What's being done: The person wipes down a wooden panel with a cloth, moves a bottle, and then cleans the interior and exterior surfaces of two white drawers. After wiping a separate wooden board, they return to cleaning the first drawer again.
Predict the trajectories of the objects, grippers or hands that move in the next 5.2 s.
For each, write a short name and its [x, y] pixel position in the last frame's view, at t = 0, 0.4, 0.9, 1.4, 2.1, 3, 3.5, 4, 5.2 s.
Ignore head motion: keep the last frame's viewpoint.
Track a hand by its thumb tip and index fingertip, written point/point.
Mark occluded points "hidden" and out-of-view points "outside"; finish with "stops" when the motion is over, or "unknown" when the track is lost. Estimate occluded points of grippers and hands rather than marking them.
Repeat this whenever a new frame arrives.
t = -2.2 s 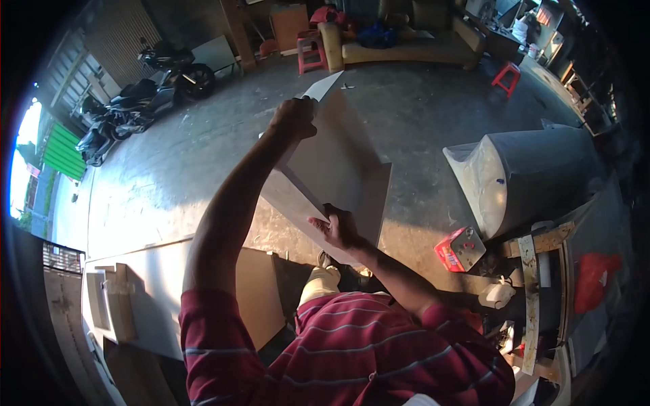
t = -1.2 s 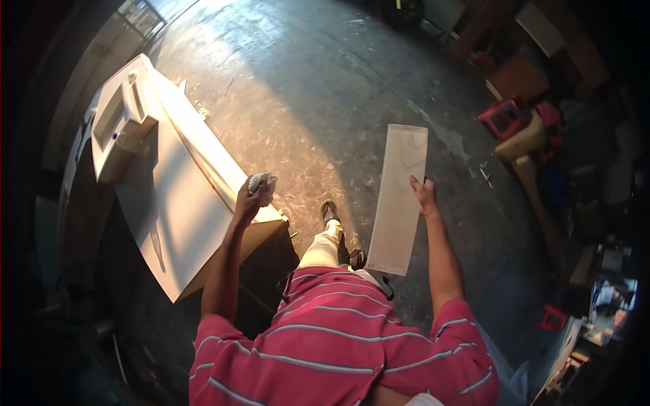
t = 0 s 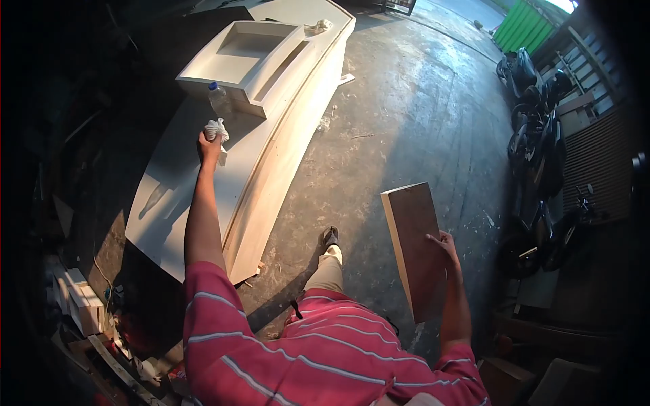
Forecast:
white wooden drawer: [416, 250] [397, 173] [366, 139] [350, 180] [462, 256] [485, 232] [454, 320] outside outside
crumpled whitish cloth: [216, 132] [243, 129] [242, 129] [242, 129] [242, 129] [242, 129] [242, 129] [242, 129] hidden
crumpled white wiping rag: [321, 26] [321, 26] [321, 26] [321, 26] [321, 26] [356, 78] [326, 170] outside [249, 402]
left hand: [220, 131]/[213, 130] [279, 127]/[269, 118] [392, 166]/[367, 148] [356, 218]/[331, 203] [502, 288]/[493, 305] [516, 252]/[516, 260] [485, 342]/[485, 351] outside outside
right hand: [427, 233]/[427, 233] [401, 156]/[402, 160] [371, 125]/[376, 132] [358, 181]/[353, 191] [320, 31]/[315, 22] [351, 82]/[352, 82] [313, 170]/[308, 175] outside [246, 397]/[248, 394]

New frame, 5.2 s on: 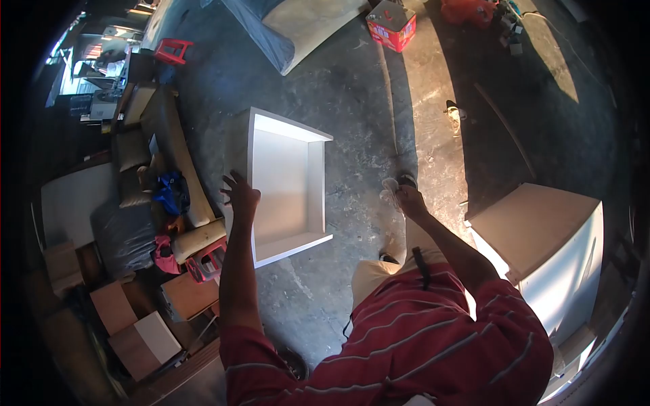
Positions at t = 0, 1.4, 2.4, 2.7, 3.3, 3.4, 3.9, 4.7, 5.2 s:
white wooden drawer: [281, 188] [323, 120] [333, 126] [336, 127] [340, 122] [341, 123] [341, 125] [339, 128] [339, 130]
crumpled white wiping rag: [391, 190] [385, 162] [387, 161] [385, 161] [345, 134] [336, 124] [326, 105] [315, 126] [311, 101]
left hand: [250, 187]/[231, 169] [309, 122]/[304, 106] [324, 128]/[316, 115] [331, 130]/[322, 112] [343, 131]/[327, 115] [339, 130]/[323, 114] [337, 131]/[318, 115] [332, 130]/[313, 116] [330, 130]/[312, 116]
right hand: [398, 187]/[396, 186] [396, 167]/[393, 170] [397, 166]/[394, 169] [392, 165]/[389, 167] [348, 134]/[347, 135] [338, 124]/[339, 122] [328, 109]/[327, 105] [314, 133]/[312, 129] [312, 110]/[308, 104]

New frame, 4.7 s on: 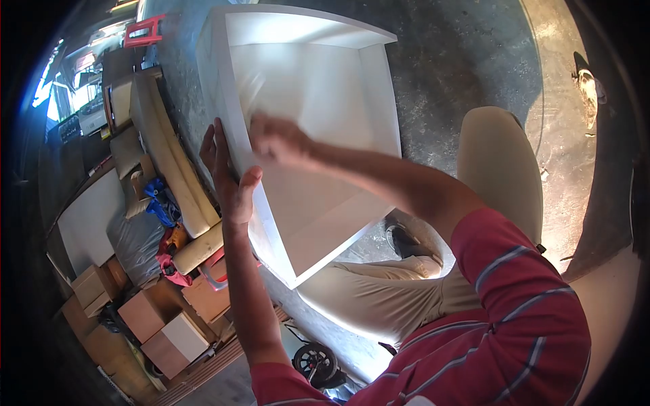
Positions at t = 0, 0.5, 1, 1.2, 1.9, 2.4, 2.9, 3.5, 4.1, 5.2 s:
white wooden drawer: [303, 137] [308, 141] [306, 156] [306, 158] [305, 162] [306, 166] [304, 173] [299, 171] [298, 163] [299, 156]
crumpled white wiping rag: [255, 127] [243, 58] [276, 216] [323, 195] [343, 198] [306, 228] [299, 240] [323, 211] [265, 86] [286, 79]
left hand: [262, 168]/[216, 117] [259, 166]/[216, 118] [249, 163]/[213, 123] [248, 163]/[213, 123] [250, 162]/[214, 122] [251, 162]/[215, 122] [244, 160]/[217, 124] [247, 161]/[211, 123] stops
right hand: [257, 145]/[245, 138] [250, 81]/[235, 68] [289, 242]/[282, 240] [341, 205]/[339, 198] [347, 198]/[346, 190] [305, 228]/[299, 223] [307, 243]/[305, 235] [333, 211]/[335, 207] [272, 84]/[273, 77] [292, 94]/[288, 80]

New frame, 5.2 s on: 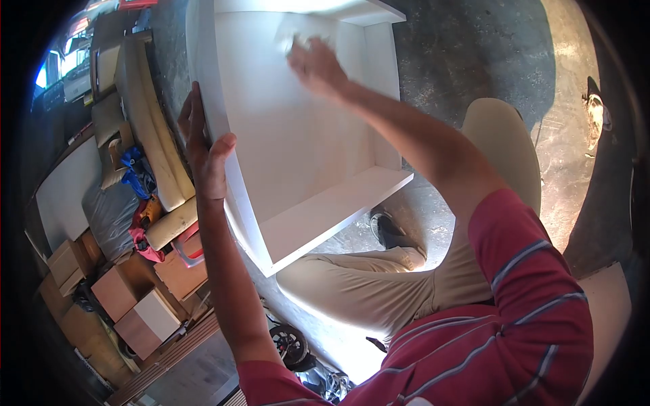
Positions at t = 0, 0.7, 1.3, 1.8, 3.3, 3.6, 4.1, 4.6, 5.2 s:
white wooden drawer: [300, 127] [304, 135] [302, 138] [301, 159] [298, 159] [292, 165] [289, 155] [302, 146] [329, 115]
crumpled white wiping rag: [289, 43] [275, 37] [360, 168] [265, 216] [372, 145] [369, 64] [370, 74] [401, 23] [371, 33]
left hand: [238, 131]/[196, 81] [247, 129]/[202, 74] [230, 129]/[199, 78] [230, 125]/[211, 76] [244, 132]/[206, 75] [250, 129]/[210, 75] [259, 130]/[210, 73] [293, 139]/[244, 62] [328, 134]/[276, 45]
right hand: [294, 60]/[291, 45] [283, 55]/[279, 42] [370, 168]/[367, 165] [272, 223]/[260, 225] [382, 146]/[373, 145] [377, 69]/[366, 66] [380, 85]/[372, 85] [390, 37]/[387, 33] [367, 40]/[366, 28]

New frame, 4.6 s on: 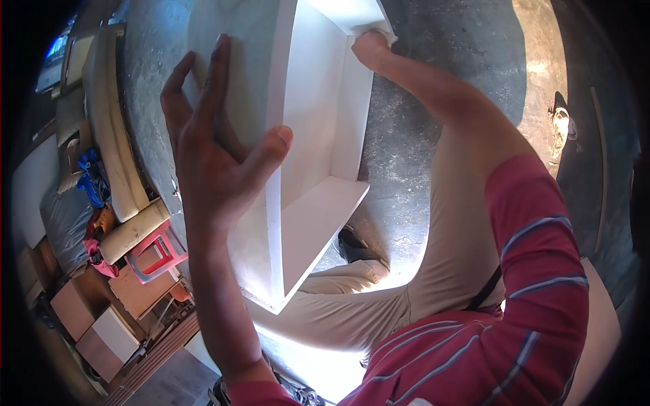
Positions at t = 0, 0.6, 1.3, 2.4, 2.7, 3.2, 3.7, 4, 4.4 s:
white wooden drawer: [284, 142] [322, 107] [341, 92] [323, 108] [324, 107] [325, 113] [323, 95] [315, 102] [337, 85]
crumpled white wiping rag: [378, 33] [345, 42] [349, 44] [353, 45] [342, 116] [343, 112] [380, 50] [387, 48] [323, 1]
left hand: [272, 135]/[231, 38] [316, 130]/[276, 20] [338, 130]/[285, 16] [329, 131]/[284, 19] [334, 129]/[284, 19] [342, 119]/[282, 20] [330, 132]/[288, 18] [330, 130]/[286, 18] [348, 120]/[284, 19]
right hand: [364, 46]/[362, 43] [341, 48]/[342, 36] [348, 52]/[349, 52] [351, 44]/[359, 38] [346, 120]/[347, 117] [346, 118]/[346, 112] [355, 44]/[357, 44] [360, 44]/[361, 43] outside

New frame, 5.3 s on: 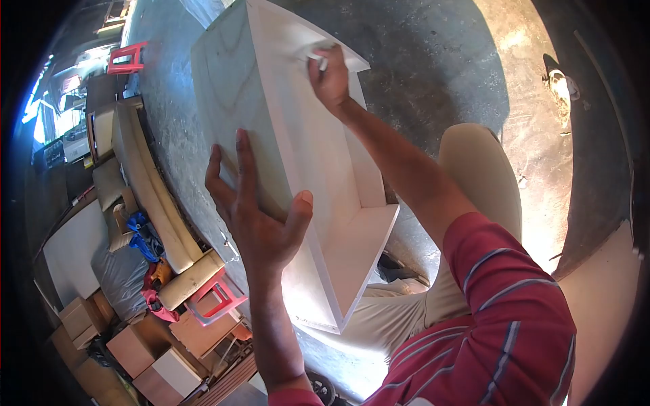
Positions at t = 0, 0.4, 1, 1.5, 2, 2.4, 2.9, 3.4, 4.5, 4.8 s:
white wooden drawer: [291, 162] [287, 161] [283, 178] [310, 166] [354, 164] [325, 179] [313, 192] [307, 200] [306, 210] [315, 215]
crumpled white wiping rag: [320, 59] [338, 79] [329, 80] [356, 123] [377, 163] [356, 164] [361, 185] [372, 198] [377, 203] [380, 192]
left hand: [307, 192]/[242, 131] [304, 195]/[242, 132] [298, 198]/[241, 134] [314, 190]/[248, 134] [322, 196]/[248, 130] [323, 190]/[245, 131] [307, 188]/[245, 133] [303, 190]/[246, 134] [307, 191]/[229, 159] [318, 185]/[234, 148]
right hand: [310, 57]/[318, 46] [334, 95]/[333, 88] [325, 89]/[324, 81] [353, 170]/[353, 169] [360, 168]/[359, 163] [354, 165]/[353, 164] [364, 186]/[358, 186] [376, 195]/[370, 188] [372, 200]/[374, 193] [370, 187]/[372, 182]

